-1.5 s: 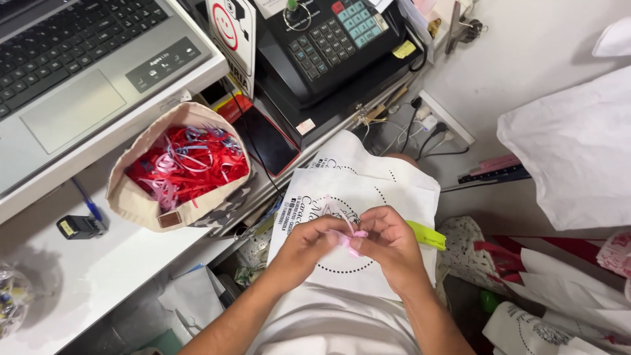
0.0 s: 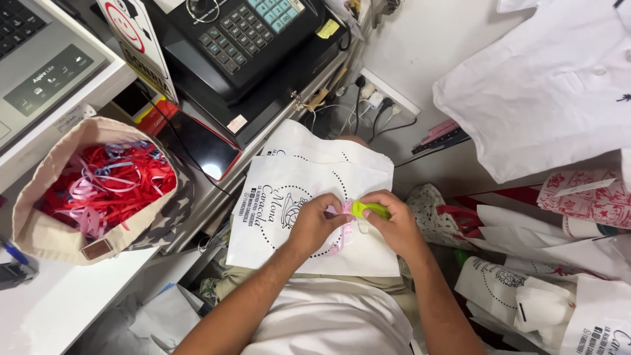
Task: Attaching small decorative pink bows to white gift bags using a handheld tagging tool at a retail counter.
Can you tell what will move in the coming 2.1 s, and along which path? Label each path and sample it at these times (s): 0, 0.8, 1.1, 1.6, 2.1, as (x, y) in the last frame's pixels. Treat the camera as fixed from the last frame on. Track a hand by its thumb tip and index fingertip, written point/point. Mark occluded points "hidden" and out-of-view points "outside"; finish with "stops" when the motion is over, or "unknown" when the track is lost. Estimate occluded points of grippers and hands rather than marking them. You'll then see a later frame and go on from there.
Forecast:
left hand: (347, 218)/(341, 212) (346, 220)/(347, 204) (353, 215)/(357, 211) (350, 214)/(357, 207) (338, 220)/(341, 189)
right hand: (365, 211)/(358, 201) (361, 210)/(354, 205) (359, 209)/(355, 207) (359, 210)/(353, 204) (371, 223)/(366, 200)

